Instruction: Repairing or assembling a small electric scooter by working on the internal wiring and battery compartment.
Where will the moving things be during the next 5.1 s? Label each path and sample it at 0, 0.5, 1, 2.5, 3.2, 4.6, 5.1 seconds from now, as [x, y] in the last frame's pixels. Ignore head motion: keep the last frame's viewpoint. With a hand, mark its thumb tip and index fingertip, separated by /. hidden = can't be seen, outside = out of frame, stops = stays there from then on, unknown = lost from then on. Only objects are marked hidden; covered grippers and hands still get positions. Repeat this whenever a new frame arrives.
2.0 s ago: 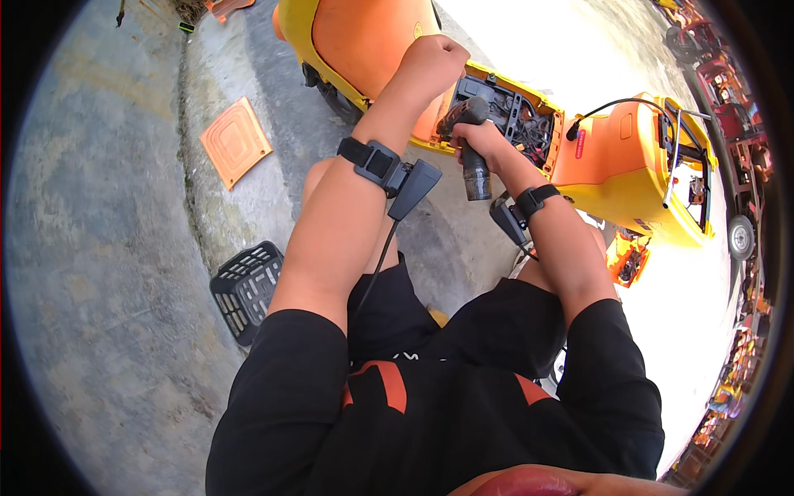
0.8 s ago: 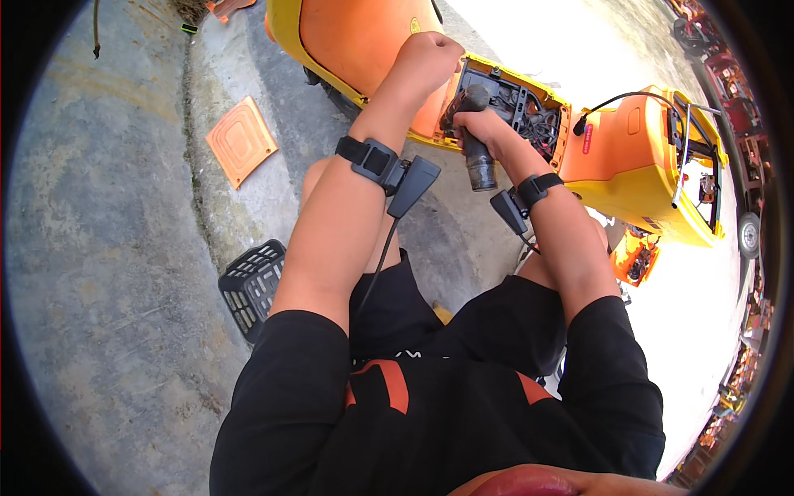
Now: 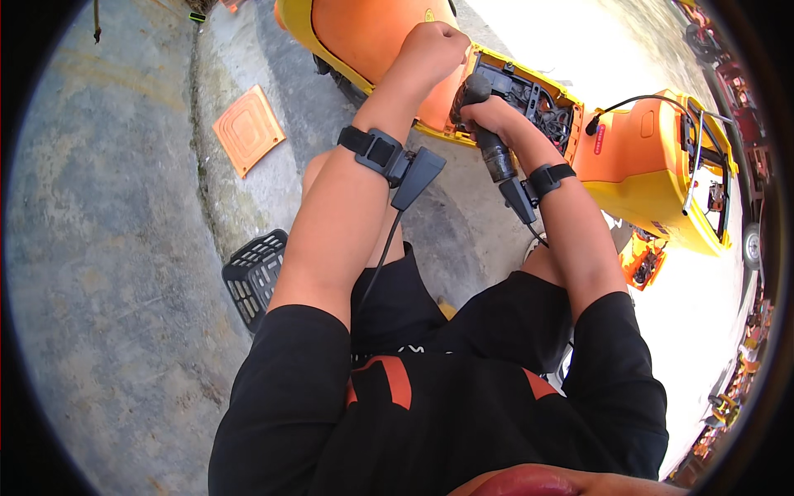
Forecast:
black cordless drill: [484, 124] [488, 126] [499, 127] [584, 169] [589, 182] [581, 190] [578, 180]
left hand: [466, 40]/[466, 49] [464, 43]/[463, 49] [465, 43]/[463, 52] [437, 121]/[439, 116] [441, 120]/[442, 117] [445, 120]/[434, 119] [447, 118]/[434, 113]
right hand: [462, 114]/[467, 121] [466, 118]/[469, 121] [479, 115]/[479, 116] [588, 137]/[579, 134] [595, 156]/[585, 158] [585, 162]/[576, 161] [581, 155]/[575, 153]

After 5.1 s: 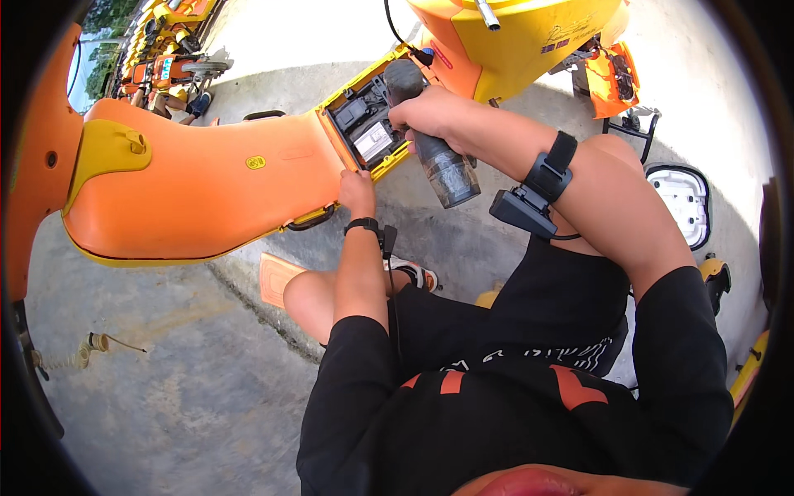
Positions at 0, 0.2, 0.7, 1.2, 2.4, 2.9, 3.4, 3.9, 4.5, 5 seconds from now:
black cordless drill: [424, 134] [423, 137] [372, 141] [366, 157] [367, 179] [368, 176] [369, 174] [359, 173] [362, 166] [364, 164]
left hand: [360, 171]/[351, 178] [359, 171]/[351, 177] [343, 162]/[345, 164] [396, 178]/[425, 188] [391, 194]/[405, 201] [392, 195]/[407, 198] [393, 193]/[407, 198] [394, 189]/[413, 192] [394, 182]/[415, 189] [398, 180]/[420, 186]
right hand: [395, 123]/[399, 120] [391, 126]/[395, 123] [345, 141]/[347, 144] [351, 162]/[356, 162] [349, 182]/[353, 179] [352, 180]/[357, 174] [355, 177]/[357, 171] [346, 179]/[351, 175] [351, 172]/[358, 171] [351, 172]/[358, 170]

